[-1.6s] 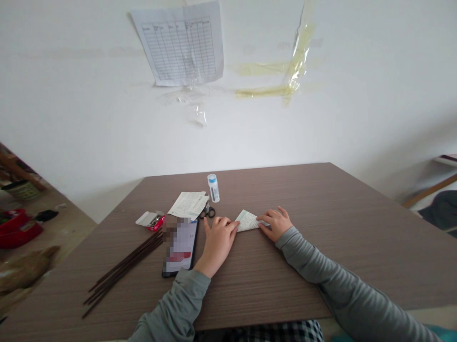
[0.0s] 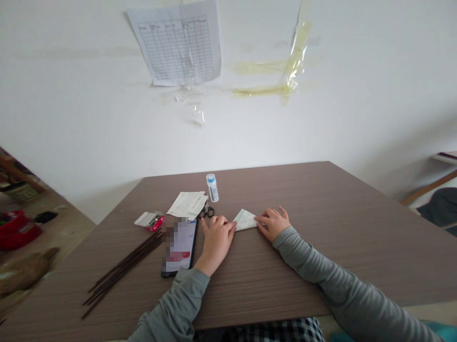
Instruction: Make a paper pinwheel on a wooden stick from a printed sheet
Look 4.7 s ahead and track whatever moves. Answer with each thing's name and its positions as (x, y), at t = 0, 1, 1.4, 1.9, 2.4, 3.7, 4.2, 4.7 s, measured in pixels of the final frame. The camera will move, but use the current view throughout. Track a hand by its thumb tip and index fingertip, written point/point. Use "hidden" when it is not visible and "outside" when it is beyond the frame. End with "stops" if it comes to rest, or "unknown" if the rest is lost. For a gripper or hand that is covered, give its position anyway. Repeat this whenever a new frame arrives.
left hand: (230, 227)/(237, 225) (238, 221)/(247, 216) (239, 221)/(248, 216) (239, 221)/(247, 216) (241, 220)/(248, 215) (241, 223)/(248, 216) (246, 228)/(247, 214) (246, 227)/(247, 215)

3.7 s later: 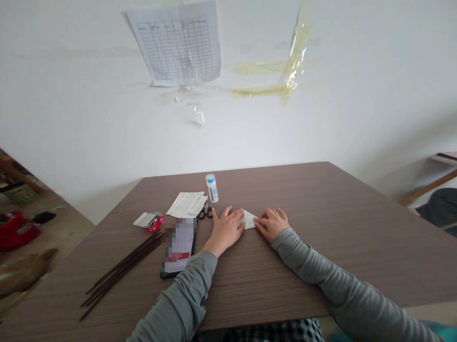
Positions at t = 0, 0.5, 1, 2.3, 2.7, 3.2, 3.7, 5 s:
left hand: (241, 224)/(248, 217) (246, 228)/(247, 214) (246, 228)/(247, 215) (245, 229)/(246, 216) (244, 228)/(246, 215) (243, 229)/(245, 215) (240, 230)/(243, 214) (218, 232)/(225, 217)
right hand: (257, 223)/(253, 222) (252, 224)/(253, 221) (249, 226)/(253, 221) (270, 224)/(264, 214) (273, 219)/(262, 212) (253, 226)/(249, 214) stops

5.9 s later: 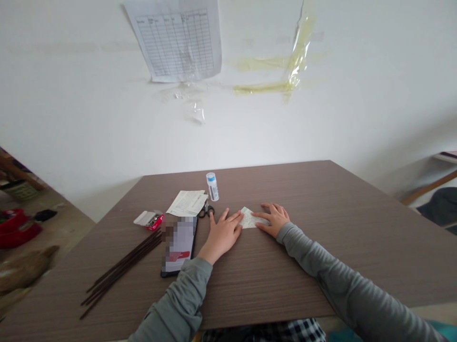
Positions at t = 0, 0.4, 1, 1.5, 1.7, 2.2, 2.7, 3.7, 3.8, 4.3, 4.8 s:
left hand: (238, 227)/(246, 216) (243, 226)/(247, 218) (246, 226)/(247, 219) (239, 228)/(245, 218) (233, 230)/(239, 221) (221, 232)/(231, 225) (220, 231)/(232, 226) (243, 228)/(241, 221) (242, 228)/(241, 220) (233, 228)/(237, 221) (223, 230)/(230, 225)
right hand: (256, 224)/(250, 215) (252, 226)/(251, 215) (251, 226)/(250, 213) (258, 226)/(252, 213) (262, 226)/(254, 215) (269, 225)/(256, 217) (267, 222)/(256, 218) (251, 226)/(253, 218) (251, 226)/(253, 217) (258, 225)/(254, 216) (265, 225)/(255, 216)

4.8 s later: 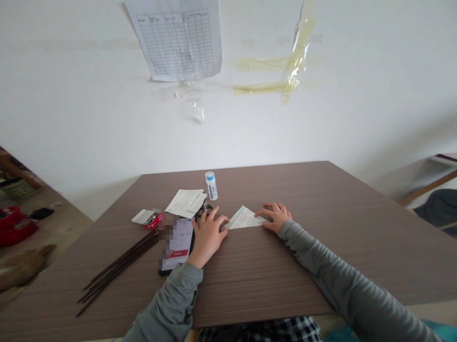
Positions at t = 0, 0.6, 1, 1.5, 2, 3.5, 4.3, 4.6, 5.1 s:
small square printed paper sheet: (245, 218) (244, 219) (245, 219) (246, 217) (246, 217) (249, 220) (251, 225) (252, 231) (250, 228)
left hand: (221, 229)/(228, 224) (215, 230)/(226, 225) (217, 229)/(227, 227) (224, 228)/(231, 224) (224, 228)/(232, 223) (226, 231)/(234, 223) (232, 226)/(235, 228) (235, 235)/(235, 228) (230, 229)/(233, 223)

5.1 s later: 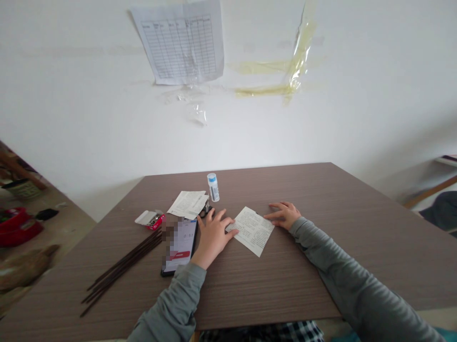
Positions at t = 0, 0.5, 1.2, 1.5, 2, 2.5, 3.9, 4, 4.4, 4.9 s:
small square printed paper sheet: (252, 230) (245, 224) (244, 223) (244, 223) (244, 221) (244, 222) (247, 222) (246, 224) stops
black-handled scissors: (207, 208) (207, 208) (207, 208) (207, 208) (207, 208) (208, 210) (235, 221) (234, 221) (234, 221) (252, 219)
left hand: (232, 230)/(235, 224) (225, 223)/(231, 217) (226, 223)/(228, 214) (228, 227)/(230, 217) (213, 218)/(215, 214) (202, 218)/(207, 218) (233, 233)/(236, 223) (233, 232)/(233, 219) (232, 233)/(230, 222) (232, 235)/(230, 222)
right hand: (268, 221)/(262, 217) (265, 215)/(256, 214) (260, 221)/(256, 214) (261, 223)/(256, 214) (260, 218)/(256, 211) (260, 216)/(256, 212) (260, 219)/(254, 217) (258, 220)/(251, 218) (249, 229)/(240, 227) (258, 219)/(257, 219)

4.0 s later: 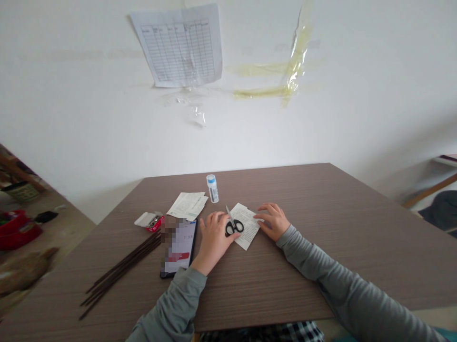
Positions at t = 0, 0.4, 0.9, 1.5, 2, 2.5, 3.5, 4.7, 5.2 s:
small square printed paper sheet: (245, 225) (242, 225) (242, 225) (242, 225) (242, 226) (243, 225) (247, 226) (247, 204) (247, 204)
black-handled scissors: (233, 222) (233, 222) (251, 220) (259, 219) (261, 219) (265, 205) (260, 211) (272, 195) (274, 197)
left hand: (232, 234)/(232, 221) (232, 235)/(230, 224) (231, 237)/(229, 223) (233, 236)/(229, 222) (230, 233)/(228, 223) (227, 231)/(226, 226) (231, 233)/(230, 223) (245, 219)/(240, 221) (247, 222)/(241, 222)
right hand: (257, 222)/(250, 219) (249, 231)/(240, 228) (257, 220)/(257, 220) (264, 222)/(256, 217) (267, 221)/(259, 218) (271, 214)/(261, 204) (265, 218)/(258, 211) (263, 202)/(269, 194) unknown

